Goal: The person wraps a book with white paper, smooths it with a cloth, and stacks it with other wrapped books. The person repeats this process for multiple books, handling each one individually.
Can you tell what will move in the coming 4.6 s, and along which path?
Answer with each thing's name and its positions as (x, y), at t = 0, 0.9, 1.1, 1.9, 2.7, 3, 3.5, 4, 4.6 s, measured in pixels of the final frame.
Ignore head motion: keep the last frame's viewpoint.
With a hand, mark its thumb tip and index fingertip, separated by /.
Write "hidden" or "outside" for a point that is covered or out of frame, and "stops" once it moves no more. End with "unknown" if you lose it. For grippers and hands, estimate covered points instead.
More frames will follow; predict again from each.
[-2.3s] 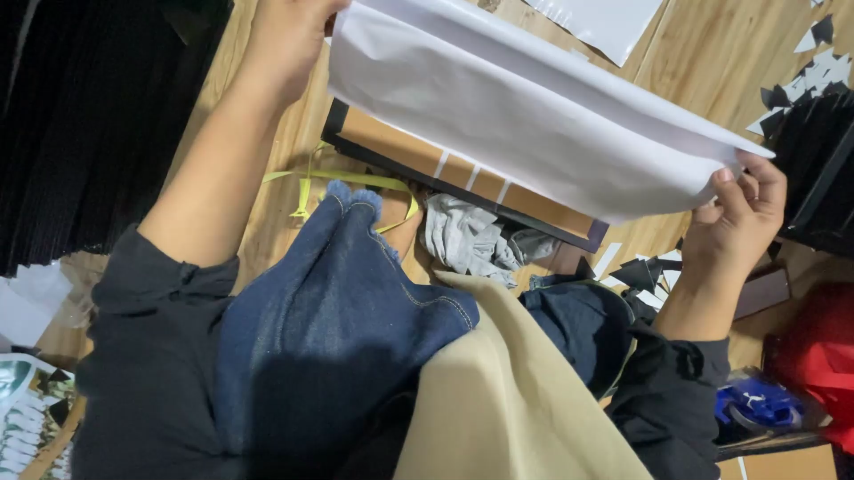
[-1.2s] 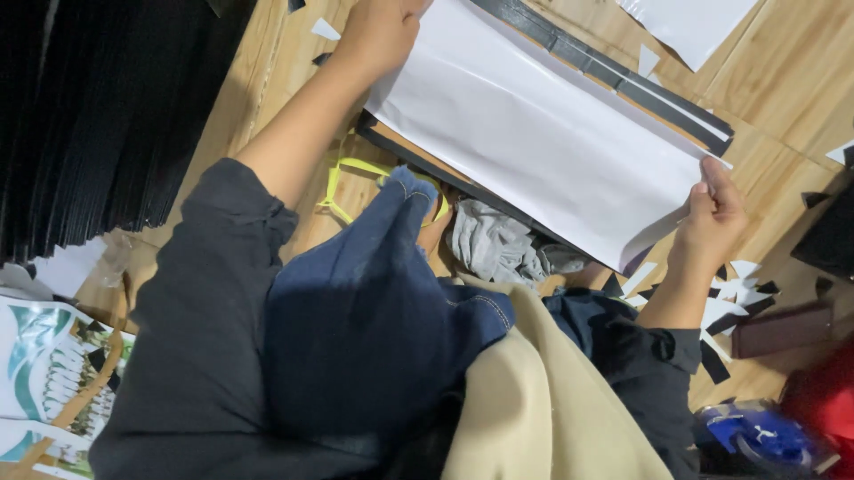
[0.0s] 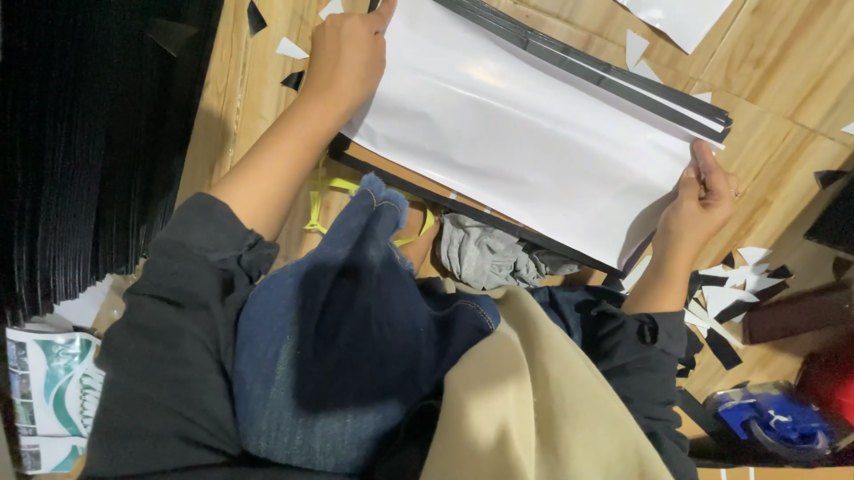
left hand: (356, 36)/outside (360, 34)/outside (363, 30)/outside (373, 23)/(387, 3) (368, 43)/(391, 8) (369, 41)/(391, 8) (373, 42)/(394, 10) (400, 28)/outside (546, 96)/(526, 96)
right hand: (692, 168)/(703, 145) (695, 180)/(708, 150) (694, 177)/(705, 148) (689, 175)/(700, 153) (697, 175)/(711, 147) (698, 180)/(716, 148) (695, 179)/(716, 148) (715, 163)/(717, 144) (710, 145)/(719, 143)

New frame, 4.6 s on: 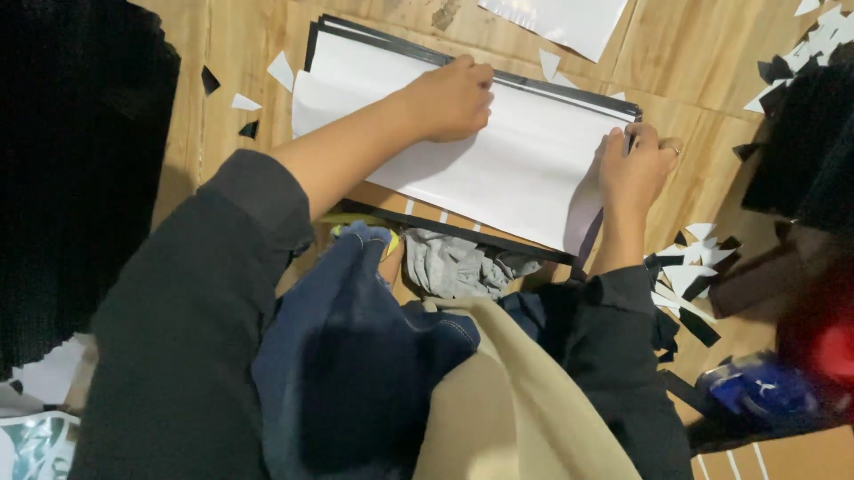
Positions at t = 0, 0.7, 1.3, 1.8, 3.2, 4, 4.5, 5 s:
grey cloth: (456, 265) (456, 265) (456, 265) (456, 265) (446, 266) (504, 167) (578, 231) (560, 200)
left hand: (471, 109)/(454, 111) (482, 111)/(484, 94) (460, 116)/(480, 96) (467, 131)/(481, 84) (304, 135)/(275, 97) (371, 157)/(376, 111) (344, 144)/(328, 99) (354, 140)/(329, 95)
right hand: (621, 130)/(630, 129) (452, 205)/(443, 202) (434, 237)/(442, 229) (466, 145)/(494, 100) (427, 276)/(430, 257) (486, 172)/(490, 136) (626, 213)/(645, 198) (530, 180)/(558, 141)

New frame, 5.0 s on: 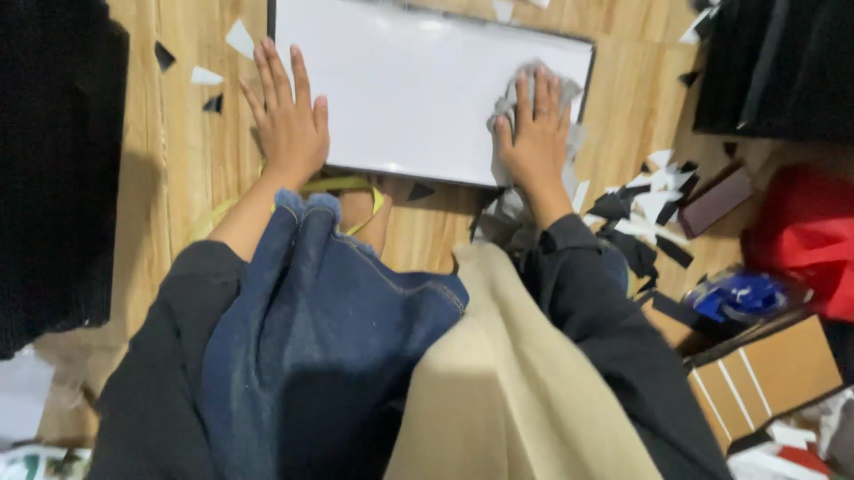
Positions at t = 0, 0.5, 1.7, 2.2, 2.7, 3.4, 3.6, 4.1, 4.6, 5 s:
grey cloth: (531, 133) (509, 123) (474, 175) (468, 135) (473, 141) (483, 132) (479, 165) (423, 131) (426, 180) (395, 141)
left hand: (324, 94)/(293, 46) (323, 101)/(305, 46) (304, 96)/(265, 50) (302, 101)/(267, 52) (301, 99)/(269, 50) (298, 98)/(266, 51) (301, 100)/(268, 51) (301, 101)/(266, 51) (239, 76)/(201, 52) (244, 87)/(249, 82)
right hand: (501, 119)/(521, 75) (480, 76)/(489, 40) (409, 173)/(402, 141) (430, 77)/(438, 36) (428, 98)/(434, 70) (462, 49)/(478, 19) (449, 137)/(466, 103) (383, 132)/(395, 86) (376, 186)/(372, 146) (349, 129)/(347, 83)

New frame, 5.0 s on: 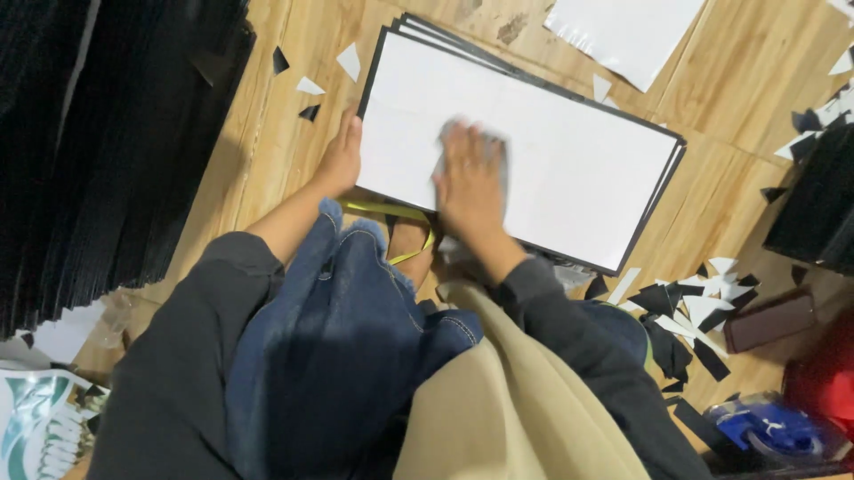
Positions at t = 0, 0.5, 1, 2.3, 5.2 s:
grey cloth: (474, 193) (444, 143) (444, 223) (498, 272) (498, 272)
left hand: (353, 115)/(355, 107) (364, 86)/(371, 99) (323, 79)/(367, 99) (475, 234)/(513, 206) (462, 222)/(512, 206)
right hand: (434, 172)/(445, 131) (392, 106)/(400, 59) (360, 203)/(340, 178) unknown

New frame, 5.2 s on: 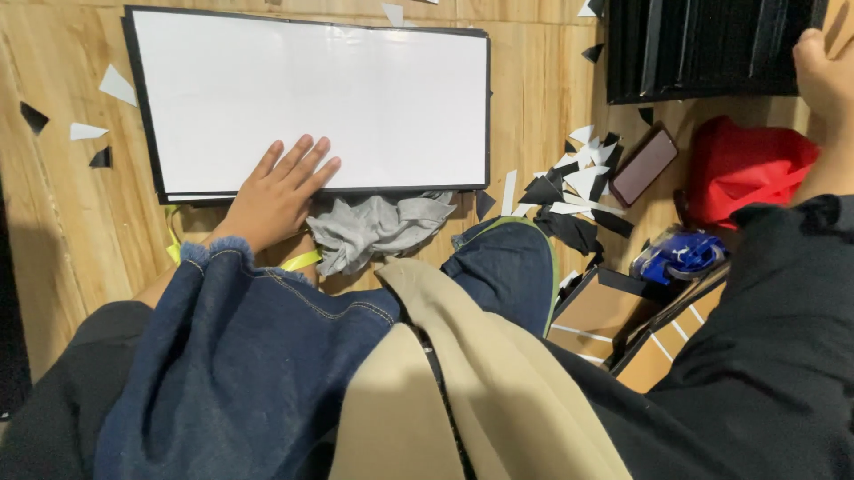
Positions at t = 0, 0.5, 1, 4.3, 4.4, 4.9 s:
white paper sheet: (315, 107) (316, 104) (151, 62) hidden hidden hidden
black-edged cardboard book cover: (315, 107) (316, 104) (129, 49) hidden hidden hidden
black-edged cardboard book cover: (837, 27) (819, 13) (370, 115) hidden (333, 111) (333, 111)
white paper sheet: hidden outside outside (313, 104) (320, 120) (333, 118)
left hand: (304, 200)/(336, 161) (310, 204)/(338, 160) (141, 82)/(214, 76) unknown
right hand: (803, 28)/(811, 62) (682, 135)/(686, 124) (347, 271)/(319, 204) (536, 45)/(550, 40) (509, 76)/(509, 61) (491, 67)/(492, 50)

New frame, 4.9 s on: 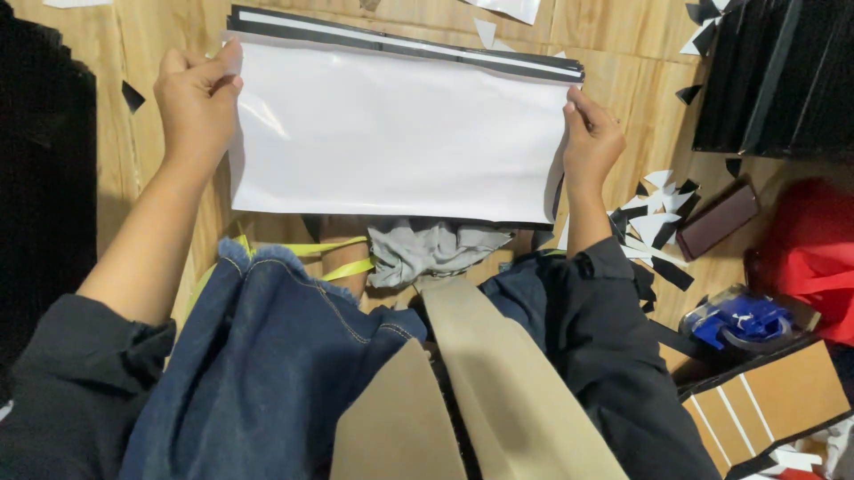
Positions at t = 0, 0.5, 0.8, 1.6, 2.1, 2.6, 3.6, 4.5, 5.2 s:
left hand: (236, 74)/(238, 46) (245, 49)/(254, 33) (244, 58)/(254, 38) (241, 63)/(246, 35) (244, 56)/(251, 38) (361, 87)/(386, 55) (414, 107)/(431, 62) (329, 92)/(326, 40) (376, 174)/(374, 121)
right hand: (570, 106)/(575, 89) (573, 101)/(575, 84) (574, 103)/(574, 85) (571, 103)/(572, 86) (571, 101)/(571, 85) (568, 103)/(567, 87) (396, 214)/(386, 211) (465, 128)/(480, 84) (381, 273)/(373, 255)

